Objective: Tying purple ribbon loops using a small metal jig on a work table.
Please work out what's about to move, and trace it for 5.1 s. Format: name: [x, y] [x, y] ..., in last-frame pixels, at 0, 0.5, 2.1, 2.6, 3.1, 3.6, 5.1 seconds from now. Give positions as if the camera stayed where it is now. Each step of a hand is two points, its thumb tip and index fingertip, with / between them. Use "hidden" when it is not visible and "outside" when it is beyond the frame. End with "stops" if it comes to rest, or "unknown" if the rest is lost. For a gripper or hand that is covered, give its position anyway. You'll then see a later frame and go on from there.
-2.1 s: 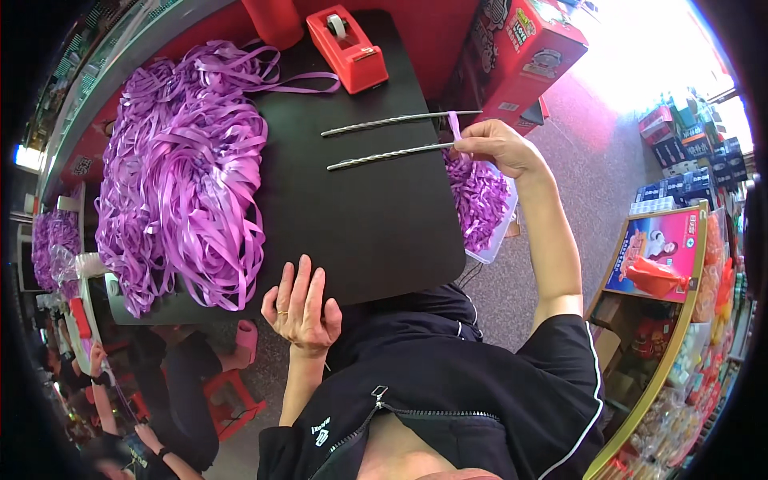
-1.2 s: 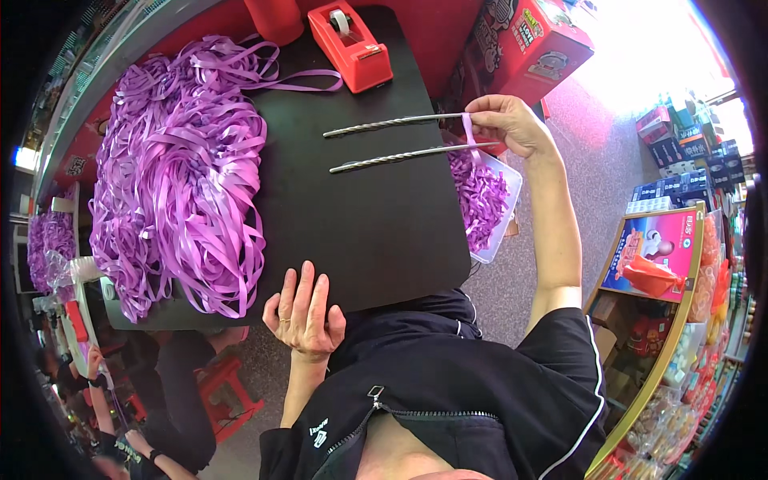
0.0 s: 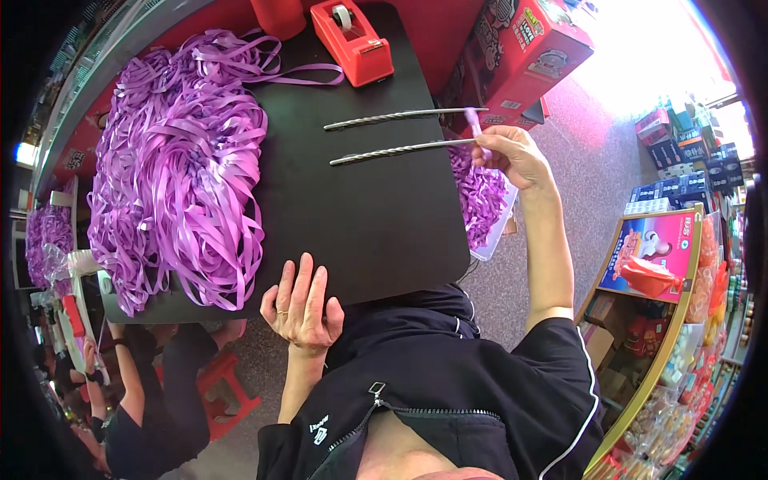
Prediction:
left hand: [332, 295]/[319, 269] [331, 295]/[319, 269] [385, 300]/[387, 282] [373, 271]/[365, 258] [248, 340]/[245, 342] [173, 156]/[169, 151] [180, 141]/[180, 135]
right hand: [482, 136]/[477, 141] [490, 132]/[482, 140] [506, 305]/[482, 273] [322, 387]/[303, 380] [395, 270]/[390, 266] [399, 268]/[396, 262] [401, 268]/[397, 261]

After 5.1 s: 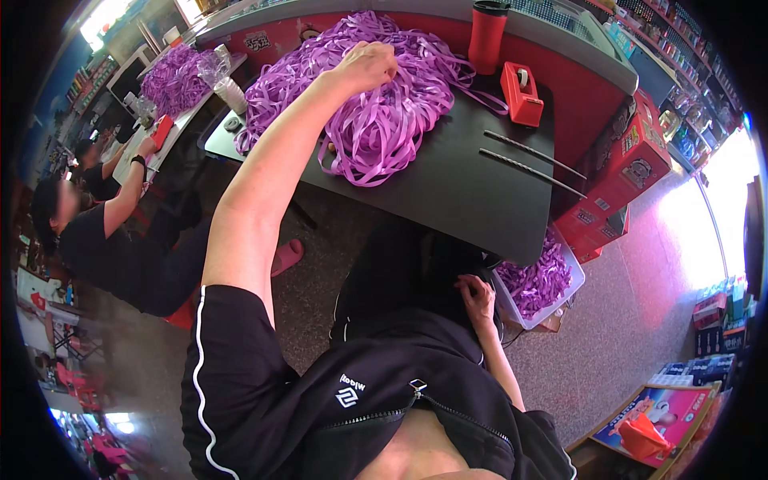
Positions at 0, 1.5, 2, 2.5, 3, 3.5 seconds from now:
purple ribbon loop: [397, 77] [503, 308] [508, 312] [596, 190] [565, 183] [556, 195]
left hand: [386, 78]/[388, 75] [497, 289]/[493, 281] [456, 315]/[457, 310] [451, 310]/[455, 303] [546, 178]/[547, 173] [570, 164]/[568, 157]
right hand: [463, 285]/[463, 278] [527, 299]/[520, 294] [564, 274]/[562, 288] [596, 161]/[589, 166] [582, 184]/[572, 182] [570, 184]/[560, 177]

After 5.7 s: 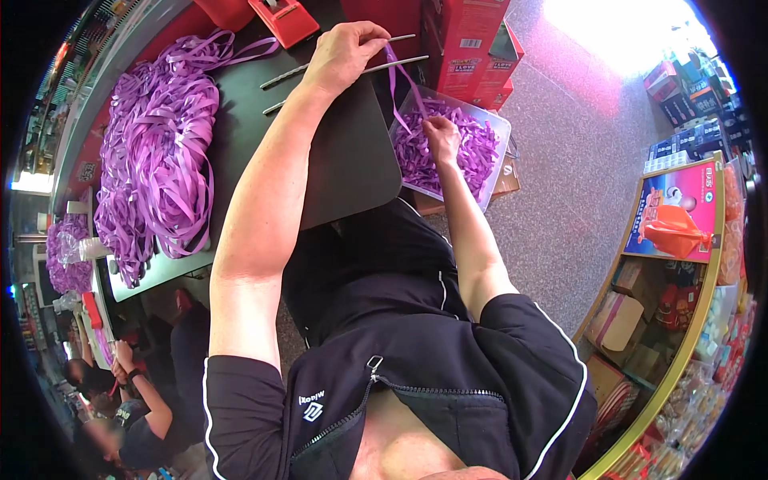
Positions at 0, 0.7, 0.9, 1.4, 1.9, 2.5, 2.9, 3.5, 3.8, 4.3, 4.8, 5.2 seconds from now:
purple ribbon loop: [404, 82] [401, 82] [396, 89] [405, 98] [397, 100] [407, 123] [421, 140] [412, 132] [431, 145] [425, 42] [383, 7] [386, 29]
right hand: [426, 121]/[427, 118] [414, 135]/[410, 135] [412, 135]/[408, 133] [424, 140]/[427, 141] [406, 152]/[409, 148] [431, 215]/[428, 208] [448, 251]/[449, 245] [444, 234]/[442, 220] [461, 253]/[463, 250] [524, 27]/outside outside outside

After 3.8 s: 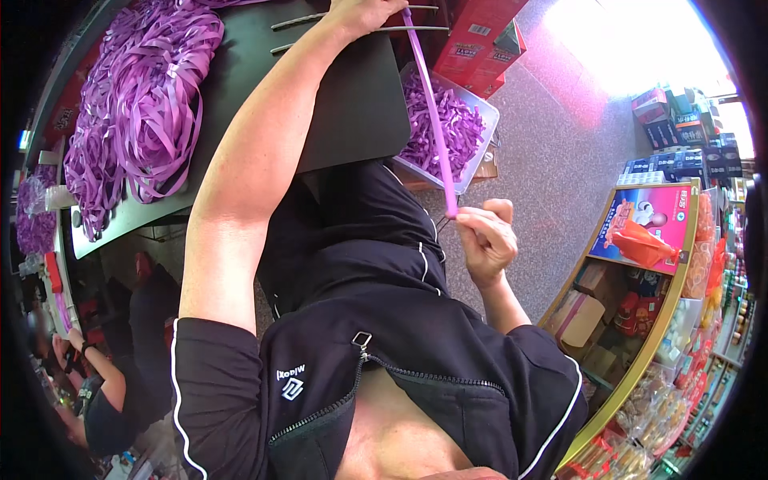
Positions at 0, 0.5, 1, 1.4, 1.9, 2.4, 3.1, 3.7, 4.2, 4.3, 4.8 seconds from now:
purple ribbon loop: [433, 110] [453, 11] outside outside [399, 25] [411, 66] [426, 41] [410, 8] [411, 27] [414, 30] [407, 29]
left hand: [402, 4]/[397, 4] [404, 7]/[395, 9] [399, 10]/[398, 11] [385, 17]/[393, 16] [382, 13]/[390, 6] [387, 12]/[396, 10] [395, 14]/[401, 10] [387, 16]/outside stops
right hand: [452, 219]/[456, 216] [574, 13]/outside outside outside outside [456, 115]/[440, 102] [532, 58]/[494, 23] outside outside outside [457, 50]/[444, 39]

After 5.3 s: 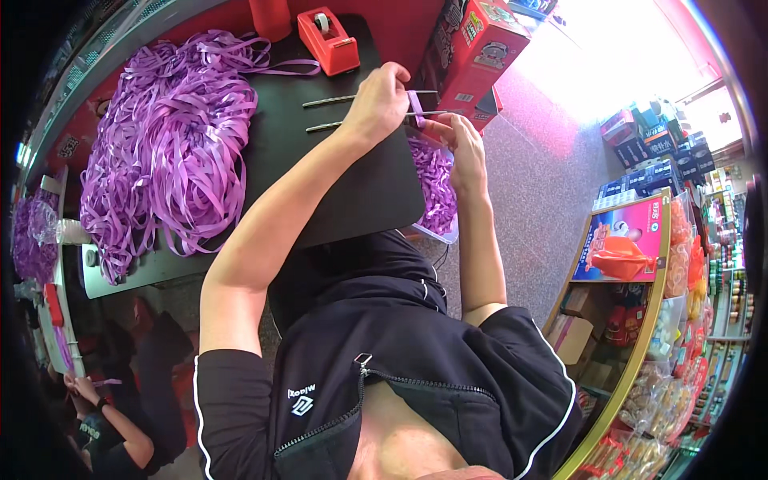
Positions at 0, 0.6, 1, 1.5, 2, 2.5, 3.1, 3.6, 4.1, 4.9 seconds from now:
piece of clear tape: hidden hidden hidden hidden [346, 26] [358, 37] [355, 43] [357, 47] [356, 49] [417, 87]
left hand: [396, 93]/[403, 81] [402, 72]/[405, 93] [380, 73]/[402, 88] unknown
right hand: [459, 116]/[441, 118] [452, 111]/[437, 114] [424, 68]/[421, 64] [337, 28]/[346, 39] [353, 22]/[361, 28] [364, 32]/[369, 42] [355, 48]/[358, 59] [356, 49]/[357, 58] [351, 51]/[353, 57] [423, 87]/[426, 91]

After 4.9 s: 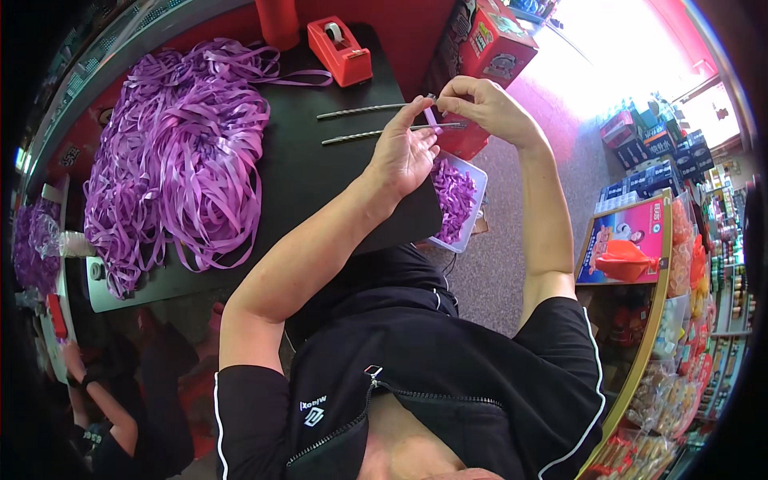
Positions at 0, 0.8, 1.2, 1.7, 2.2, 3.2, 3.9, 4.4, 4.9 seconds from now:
piece of clear tape: [433, 100] [434, 110] [432, 111] [430, 115] hidden hidden hidden hidden hidden
left hand: [419, 96]/[430, 97] [426, 106]/[430, 106] [415, 103]/[417, 97] [415, 103]/[418, 95] [415, 102]/[420, 95] [412, 103]/[419, 95] [402, 101]/[422, 98] [397, 100]/[421, 96] [393, 101]/[417, 98]
right hand: [440, 100]/[441, 104] [443, 113]/[432, 110] [435, 104]/[433, 110] [427, 117]/[439, 115] [431, 119]/[445, 122] [447, 108]/[433, 119] [454, 109]/[451, 120] [434, 122]/[427, 125] [417, 119]/[412, 122]

